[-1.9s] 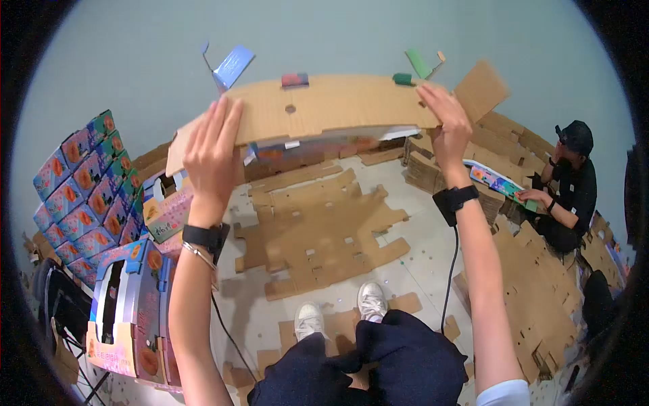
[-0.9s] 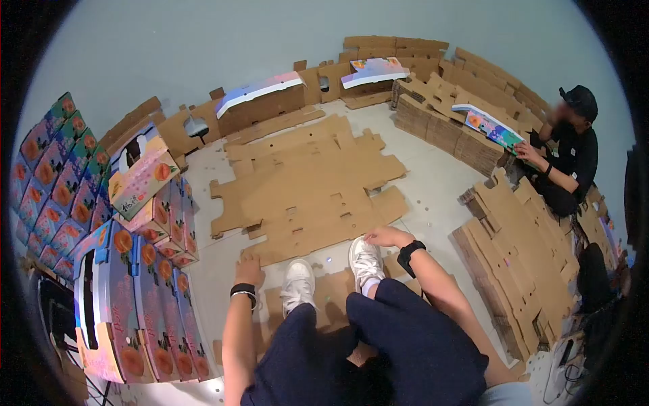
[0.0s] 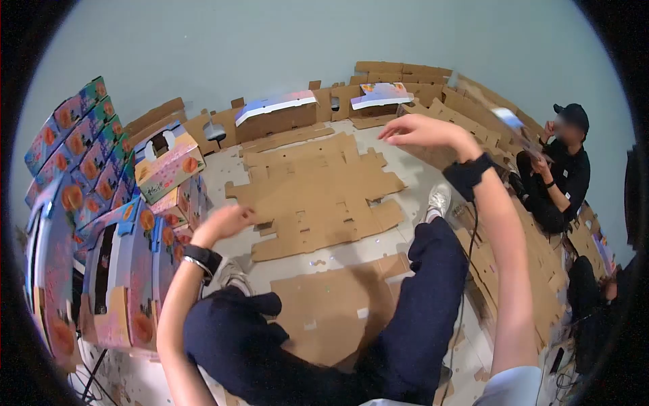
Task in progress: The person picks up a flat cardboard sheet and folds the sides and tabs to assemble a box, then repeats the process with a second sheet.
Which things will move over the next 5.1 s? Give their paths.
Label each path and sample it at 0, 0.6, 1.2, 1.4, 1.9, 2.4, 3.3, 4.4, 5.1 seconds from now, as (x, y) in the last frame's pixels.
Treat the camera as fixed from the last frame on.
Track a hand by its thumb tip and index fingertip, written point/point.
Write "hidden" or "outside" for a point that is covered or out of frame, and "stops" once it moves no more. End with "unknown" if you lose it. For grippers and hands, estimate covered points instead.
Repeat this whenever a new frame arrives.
flat die-cut cardboard sheet: (316, 205) (316, 206) (316, 200) (315, 200) (316, 199) (316, 199) (316, 198) (313, 196) (320, 187)
left hand: (254, 222)/(253, 215) (297, 301)/(299, 301) (305, 279)/(307, 275) (303, 276)/(305, 272) (306, 267)/(308, 265) (303, 278)/(307, 274) (302, 275)/(306, 273) (303, 275)/(306, 273) (250, 192)/(252, 188)
right hand: (388, 143)/(381, 139) (377, 228)/(372, 208) (379, 219)/(371, 204) (379, 218)/(370, 205) (361, 218)/(362, 214) (362, 226)/(355, 218) (316, 242)/(311, 233) (310, 241)/(306, 231) (303, 225)/(296, 217)

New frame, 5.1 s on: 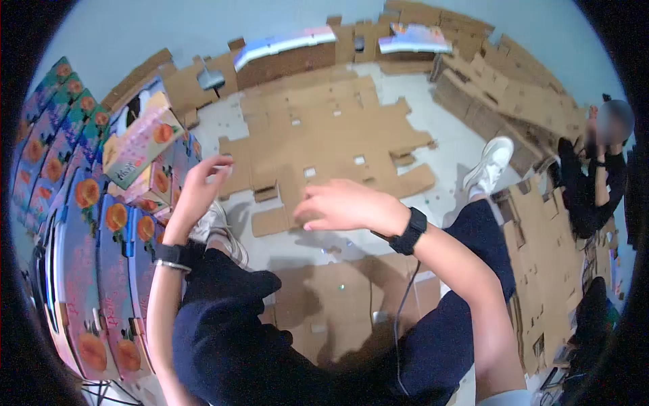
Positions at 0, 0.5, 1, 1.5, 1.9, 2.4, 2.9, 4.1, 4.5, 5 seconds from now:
colorful peach-print box: (73, 274) (75, 266) (26, 236) (180, 33) (333, 239) (342, 260) (343, 248) (353, 237) (355, 234) (358, 240)
left hand: (231, 176)/(236, 168) (52, 256)/(46, 258) unknown
right hand: (311, 229)/(300, 214) (405, 384)/(418, 351) unknown

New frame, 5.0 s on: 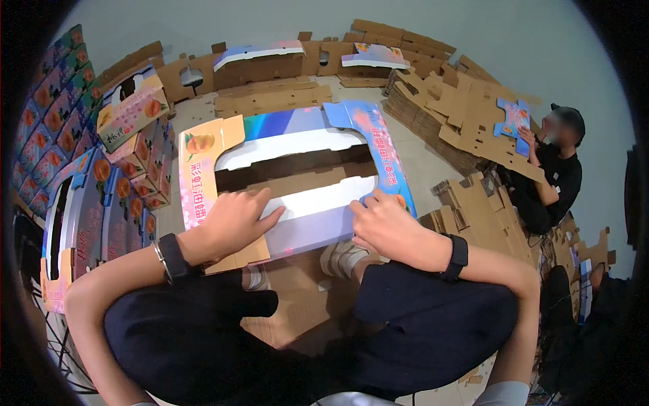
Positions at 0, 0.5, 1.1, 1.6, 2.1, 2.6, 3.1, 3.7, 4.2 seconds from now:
colorful peach-print box: (296, 183) (287, 148) (306, 221) (309, 227) stops
left hand: (281, 212)/(260, 208) (279, 178)/(257, 183) (289, 204)/(281, 220) (288, 204)/(286, 221) (291, 215)/(285, 228) (289, 210)/(288, 224) (290, 214)/(288, 227) (294, 219)/(288, 231) (296, 222)/(288, 232)
right hand: (360, 236)/(367, 223) (338, 214)/(327, 191) (293, 252)/(294, 225) (288, 255)/(297, 234) (283, 252)/(305, 248) (293, 260)/(292, 231) (289, 258)/(290, 236) (296, 238)/(313, 247) (301, 242)/(303, 250)

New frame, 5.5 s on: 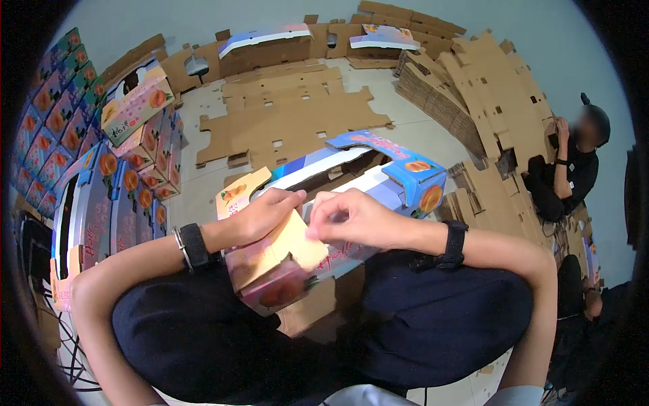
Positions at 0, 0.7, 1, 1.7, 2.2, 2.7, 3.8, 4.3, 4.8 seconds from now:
colorful peach-print box: (330, 211) (299, 180) (282, 164) (309, 156) (285, 181) (293, 186) (288, 193) (286, 194) (284, 199)
left hand: (306, 201)/(303, 215) (293, 192)/(284, 181) (290, 190)/(284, 170) (303, 185)/(296, 170) (290, 177)/(286, 157) (302, 222)/(292, 216) (306, 221)/(298, 206) (316, 215)/(302, 203) (309, 215)/(296, 213)
right hand: (309, 240)/(319, 239) (295, 266)/(294, 244) (304, 244)/(307, 213) (319, 257)/(304, 217) (312, 230)/(330, 205) (318, 217)/(338, 209) (312, 260)/(305, 250) (315, 259)/(312, 245) (310, 269)/(314, 246)

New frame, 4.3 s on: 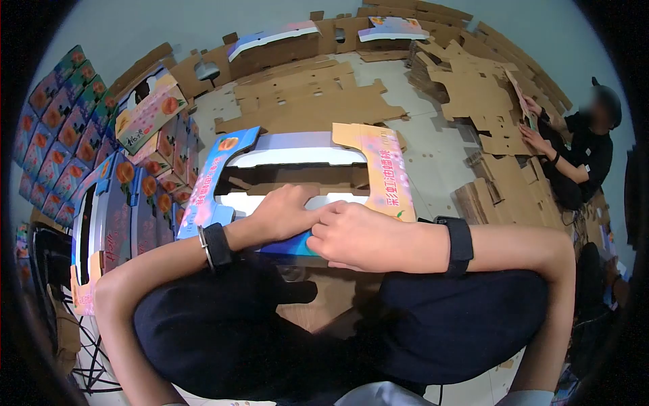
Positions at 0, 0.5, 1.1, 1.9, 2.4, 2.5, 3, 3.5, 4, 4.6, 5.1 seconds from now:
colorful peach-print box: (300, 191) (298, 196) (302, 176) (318, 166) (322, 149) (323, 154) (326, 182) (326, 182) (326, 183) (331, 192) (329, 191)
left hand: (331, 211)/(317, 199) (324, 210)/(312, 209) (306, 172)/(299, 189) (280, 180)/(266, 202) (290, 132)/(285, 163) (294, 132)/(296, 163) (313, 171)/(307, 194) (312, 170)/(304, 193) (313, 172)/(307, 193) (322, 181)/(314, 205) (322, 181)/(316, 203)
right hand: (331, 254)/(328, 241) (326, 264)/(329, 241) (344, 235)/(319, 185) (369, 225)/(342, 194) (321, 234)/(300, 200) (318, 227)/(300, 194) (314, 234)/(314, 227) (310, 232)/(311, 227) (312, 235)/(315, 225) (313, 245)/(318, 235) (311, 244)/(316, 235)

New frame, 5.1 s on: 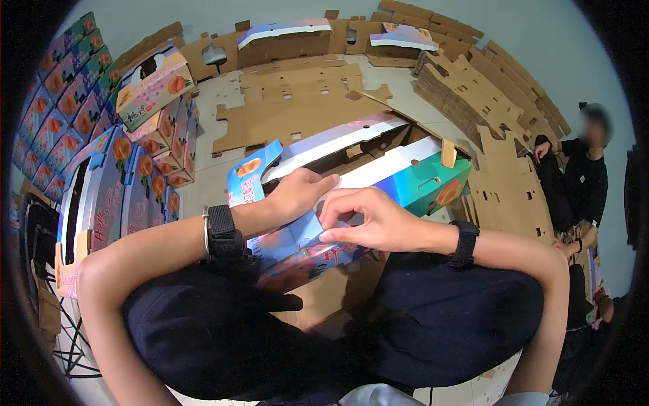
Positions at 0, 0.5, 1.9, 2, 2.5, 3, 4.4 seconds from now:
colorful peach-print box: (345, 189) (343, 188) (341, 200) (345, 202) (336, 159) (332, 172) (340, 182)
left hand: (336, 178)/(324, 200) (334, 170)/(321, 198) (353, 219)/(332, 215) (360, 227)/(337, 219) (335, 193)/(309, 176) (340, 214)/(316, 194) (338, 219)/(318, 207)
right hand: (327, 240)/(332, 232) (325, 239)/(331, 231) (373, 204)/(376, 175) (387, 194)/(393, 169) (446, 144)/(459, 115) (422, 161)/(437, 164) (346, 230)/(362, 211)

